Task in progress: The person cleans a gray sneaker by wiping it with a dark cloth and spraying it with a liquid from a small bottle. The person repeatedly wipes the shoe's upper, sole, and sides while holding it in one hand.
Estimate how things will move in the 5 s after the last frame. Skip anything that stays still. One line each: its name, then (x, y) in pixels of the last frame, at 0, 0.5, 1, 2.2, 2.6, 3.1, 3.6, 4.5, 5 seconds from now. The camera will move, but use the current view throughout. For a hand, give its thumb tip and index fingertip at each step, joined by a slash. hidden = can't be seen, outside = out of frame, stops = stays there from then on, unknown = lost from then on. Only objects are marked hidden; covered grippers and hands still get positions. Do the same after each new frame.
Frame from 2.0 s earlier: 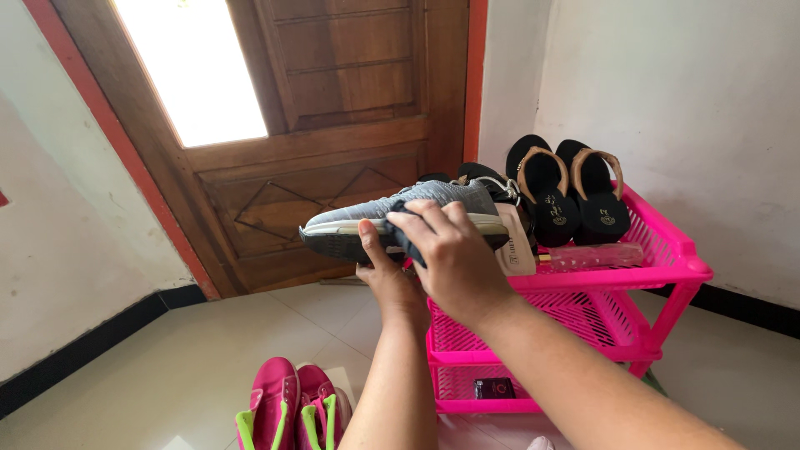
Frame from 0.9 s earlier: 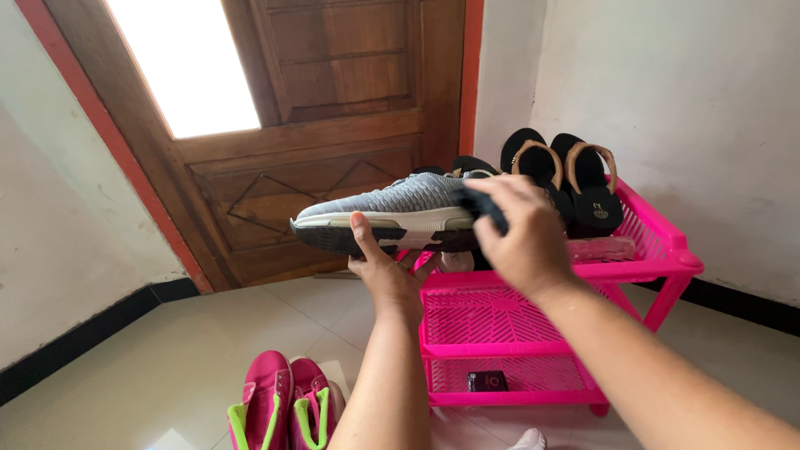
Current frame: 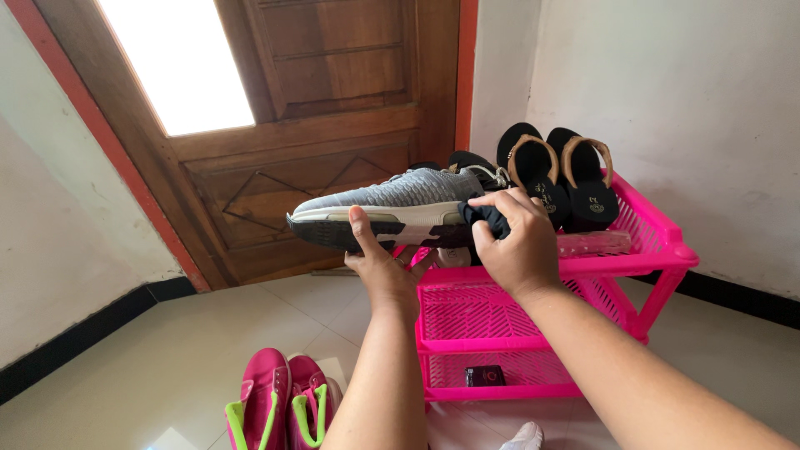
dark cloth: (485, 219) (497, 217) (509, 215) (472, 220) (509, 208) (422, 218) (533, 221) (502, 224) (414, 205)
right hand: (485, 220)/(476, 205) (495, 219)/(487, 203) (504, 215)/(503, 205) (474, 221)/(466, 202) (506, 209)/(504, 195) (432, 238)/(414, 200) (530, 224)/(524, 206) (516, 234)/(500, 203) (441, 234)/(411, 197)

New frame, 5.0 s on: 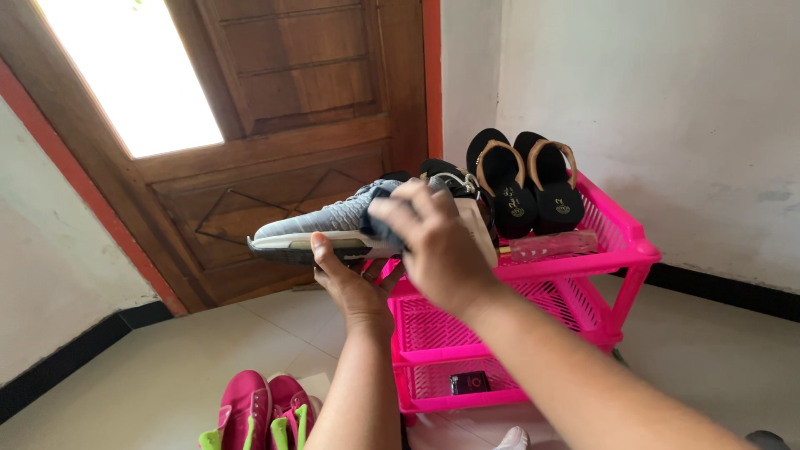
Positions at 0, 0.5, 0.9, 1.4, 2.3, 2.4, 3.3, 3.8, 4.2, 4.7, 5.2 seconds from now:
gray sneaker: (350, 225) (359, 222) (362, 221) (357, 221) (366, 218) (364, 221) (361, 222) (363, 223) (362, 221) (361, 221) (368, 224)
dark cloth: (381, 219) (436, 217) (483, 236) (396, 241) (484, 233) (484, 234) (439, 231) (467, 225) (477, 203) (381, 233) (441, 216)
left hand: (315, 239)/(339, 232) (318, 236)/(338, 239) (319, 236)/(334, 245) (318, 235)/(337, 242) (323, 234)/(328, 247) (321, 235)/(329, 246) (325, 233)/(330, 244) (322, 235)/(332, 242) (321, 234)/(330, 247) (327, 237)/(338, 249) (309, 246)/(340, 247)
right hand: (410, 246)/(377, 211) (445, 241)/(432, 206) (478, 245)/(477, 221) (409, 262)/(383, 227) (477, 244)/(482, 221) (481, 240)/(482, 220) (442, 248)/(429, 217) (467, 240)/(463, 212) (479, 215)/(475, 188) (397, 258)/(369, 222) (442, 227)/(432, 197)

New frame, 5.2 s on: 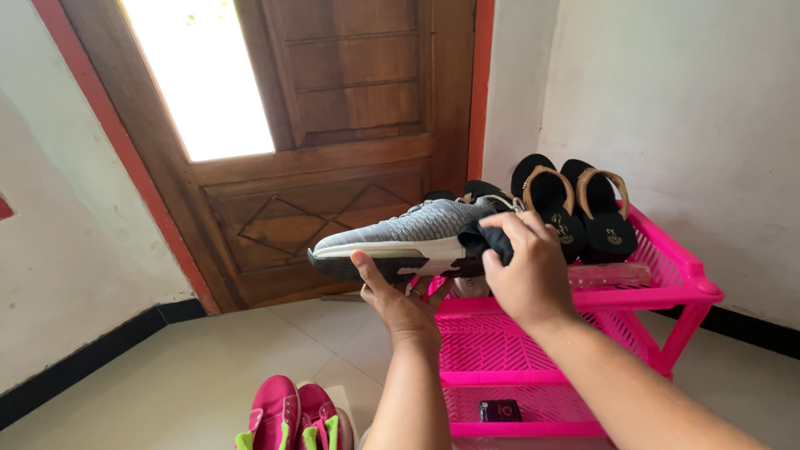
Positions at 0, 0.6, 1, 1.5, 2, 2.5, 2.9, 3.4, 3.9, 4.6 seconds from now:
dark cloth: (489, 240) (410, 251) (491, 245) (383, 265) (423, 252) (420, 243) (460, 253) (511, 230) (407, 263) (529, 271)
right hand: (489, 251)/(482, 221) (432, 281)/(406, 239) (500, 255)/(488, 222) (404, 294)/(376, 243) (449, 273)/(427, 234) (449, 261)/(428, 217) (468, 268)/(452, 231) (514, 235)/(506, 209) (416, 284)/(396, 244) (529, 289)/(535, 256)

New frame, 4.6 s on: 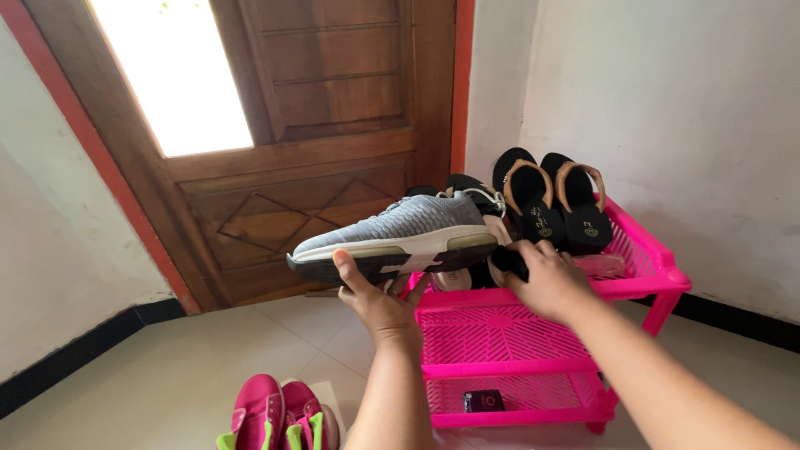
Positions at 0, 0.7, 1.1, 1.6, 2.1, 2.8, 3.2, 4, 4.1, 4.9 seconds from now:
dark cloth: (508, 261) (537, 262) stops
small clear spray bottle: (594, 266) (592, 276) (589, 265) (630, 226) hidden (392, 274) (328, 253) (364, 254) (436, 253) (579, 252)
right hand: (510, 280)/(516, 248) (574, 283)/(588, 264) (577, 280)/(577, 261) (598, 228)/(598, 214) (513, 229)/(476, 241) (447, 236)/(434, 211) (408, 255)/(401, 216) (432, 246)/(432, 209) (444, 249)/(443, 214) (568, 254)/(567, 238)

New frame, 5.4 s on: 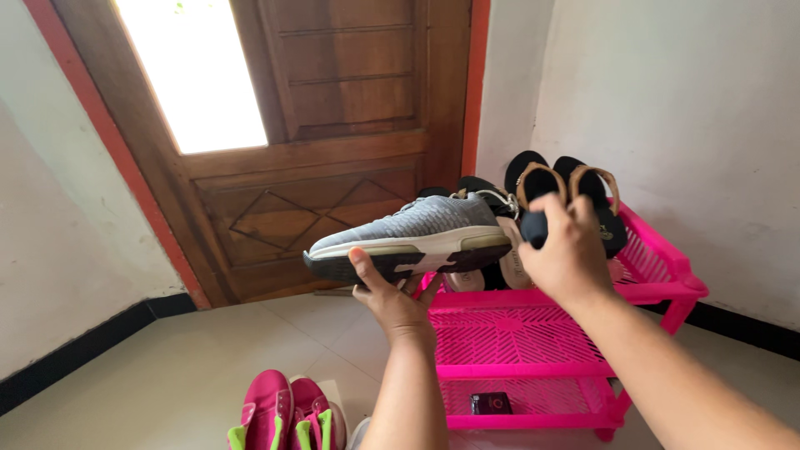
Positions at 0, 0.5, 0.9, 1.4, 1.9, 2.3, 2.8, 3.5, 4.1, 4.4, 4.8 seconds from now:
gray sneaker: (410, 239) (425, 232) (425, 231) (410, 239) (409, 235) (406, 240) (407, 241) (414, 230) (408, 238) stops
dark cloth: (534, 229) (360, 242) (369, 246) (458, 245) (404, 253) (450, 257) (494, 249) (379, 253) (472, 249) (513, 247) (425, 253)
left hand: (354, 255)/(372, 263) (383, 258)/(369, 247) (371, 263)/(390, 257) (356, 258)/(372, 263) (354, 257)/(373, 263) (352, 257)/(372, 263) (354, 256)/(372, 262) (360, 263)/(385, 264) (357, 254)/(370, 260) (355, 256)/(371, 263) (355, 261)/(373, 266)
right hand: (526, 239)/(535, 208) (368, 290)/(340, 237) (399, 281)/(364, 247) (486, 265)/(450, 240) (441, 276)/(400, 249) (475, 259)/(443, 245) (513, 256)/(487, 239) (392, 273)/(373, 250) (503, 260)/(463, 243) (534, 253)/(501, 236) (445, 261)/(403, 240)

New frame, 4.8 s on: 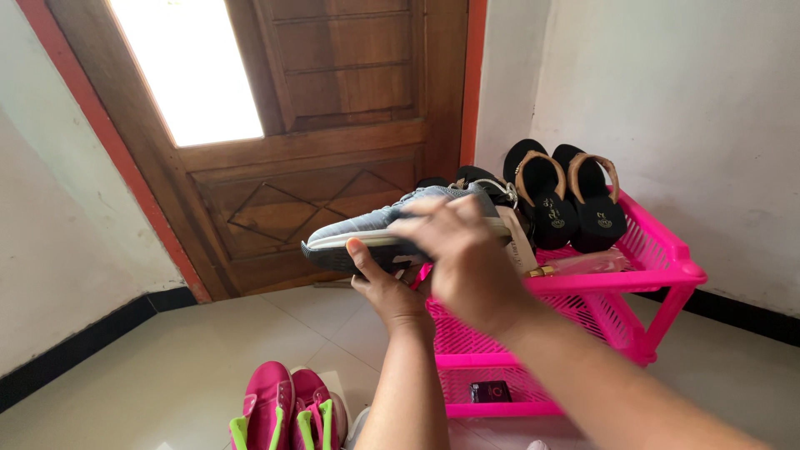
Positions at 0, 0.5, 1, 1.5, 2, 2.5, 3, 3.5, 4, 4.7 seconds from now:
gray sneaker: (400, 226) (404, 230) (402, 231) (401, 233) (409, 207) (435, 164) (446, 166) (473, 158) (496, 187) (492, 202)
dark cloth: (419, 238) (460, 242) (502, 219) (477, 244) (518, 232) (499, 160) (514, 218) (534, 162) (587, 152) (599, 234)
left hand: (351, 251)/(370, 256) (351, 247)/(368, 255) (349, 248)/(369, 255) (351, 248)/(366, 257) (393, 182)/(355, 193) (473, 175)/(405, 141) (502, 164)/(392, 120) (508, 151)/(444, 121) (466, 149)/(429, 130) (460, 202)/(448, 172)
right hand: (441, 248)/(398, 228) (491, 252)/(453, 236) (521, 222)/(488, 199) (506, 249)/(465, 231) (527, 229)/(499, 200) (498, 176)/(477, 118) (506, 227)/(503, 184) (532, 168)/(533, 117) (527, 168)/(562, 109) (599, 184)/(587, 183)

